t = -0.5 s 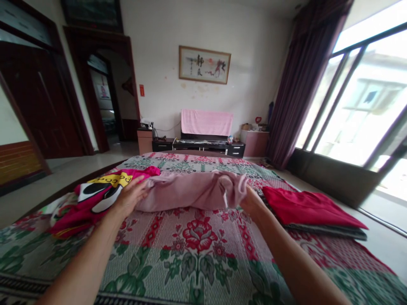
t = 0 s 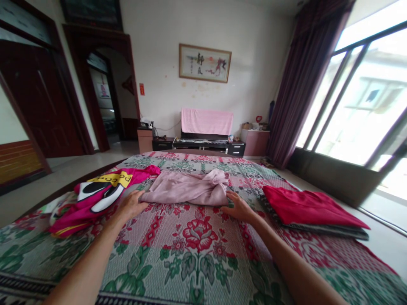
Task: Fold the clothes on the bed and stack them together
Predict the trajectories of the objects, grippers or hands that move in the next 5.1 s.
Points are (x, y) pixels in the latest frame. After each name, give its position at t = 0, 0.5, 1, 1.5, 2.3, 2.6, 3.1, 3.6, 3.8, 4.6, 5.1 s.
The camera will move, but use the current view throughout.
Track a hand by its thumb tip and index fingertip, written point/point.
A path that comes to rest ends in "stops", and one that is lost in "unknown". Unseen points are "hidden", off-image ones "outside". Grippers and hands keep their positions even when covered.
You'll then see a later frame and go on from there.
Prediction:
light pink T-shirt: (189, 189) (191, 193) (195, 206) (196, 200) (197, 199) (193, 194) (196, 202) (198, 206) (201, 223) (198, 169) (197, 183)
right hand: (223, 206)/(223, 200) (234, 181)/(233, 186) (232, 192)/(230, 191) unknown

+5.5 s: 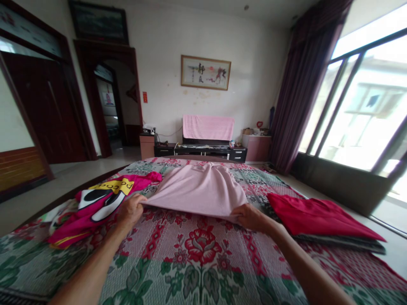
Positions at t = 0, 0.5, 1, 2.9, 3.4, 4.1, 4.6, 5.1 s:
left hand: (138, 205)/(147, 203) (139, 208)/(144, 209) (163, 208)/(163, 207) stops
right hand: (242, 221)/(235, 226) (238, 234)/(239, 240) (243, 202)/(243, 206) (264, 222)/(265, 223) (242, 193)/(246, 195) (240, 190)/(240, 194) (251, 192)/(248, 191) (238, 193)/(237, 188)

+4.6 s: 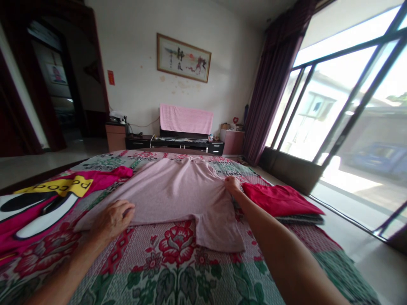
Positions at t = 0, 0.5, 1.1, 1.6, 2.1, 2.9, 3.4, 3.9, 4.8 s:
right hand: (227, 183)/(225, 182) (216, 184)/(215, 180) (205, 204)/(202, 200) (195, 228)/(193, 220) (204, 226)/(192, 222) (186, 207)/(181, 204) stops

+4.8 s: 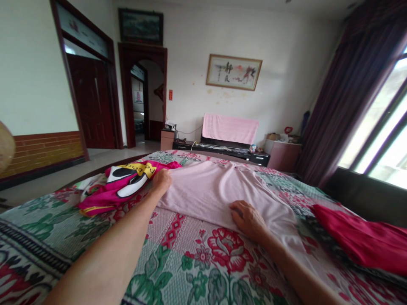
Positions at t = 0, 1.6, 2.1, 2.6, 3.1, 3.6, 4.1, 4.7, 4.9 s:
left hand: (167, 176)/(170, 173) (182, 184)/(175, 180) (181, 184)/(174, 179) (180, 184)/(174, 179) (185, 206)/(186, 207) (241, 239)/(257, 234) (259, 245)/(271, 245) (274, 260)/(263, 270) (262, 243)/(256, 249)
right hand: (234, 212)/(230, 209) (254, 190)/(253, 187) (272, 196)/(269, 193) (271, 211)/(268, 202) (297, 244)/(285, 236) (320, 275)/(300, 266) (321, 273)/(306, 267) (328, 282)/(322, 287) (334, 278)/(321, 279)

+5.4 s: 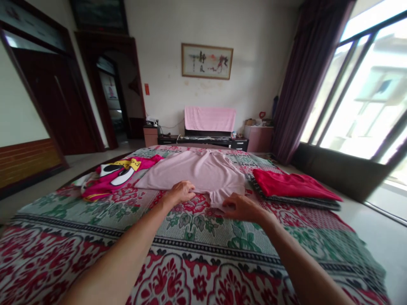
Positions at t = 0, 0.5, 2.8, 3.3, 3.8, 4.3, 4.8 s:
left hand: (193, 194)/(195, 191) (146, 188)/(153, 185) (154, 180)/(150, 179) (154, 180)/(150, 178) (154, 180)/(151, 180) (154, 180)/(151, 180) (150, 184)/(152, 184)
right hand: (224, 214)/(224, 210) (243, 213)/(231, 203) unknown

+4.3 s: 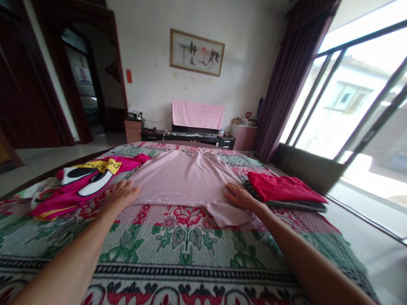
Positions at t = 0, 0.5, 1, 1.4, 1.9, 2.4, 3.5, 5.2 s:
light pink T-shirt: (188, 180) (188, 180) (188, 179) (186, 170) (185, 170) (186, 170) (186, 179) (186, 179)
left hand: (138, 185)/(134, 184) (132, 190)/(135, 189) (121, 197)/(130, 196) (130, 170)/(133, 168) (124, 181)/(128, 177) (131, 182)/(135, 182) unknown
right hand: (226, 195)/(224, 186) (232, 221)/(223, 210) (242, 209)/(237, 211) (232, 174)/(230, 176) (231, 189)/(225, 184) (228, 186)/(223, 186) (228, 180)/(224, 178) (236, 189)/(235, 191)

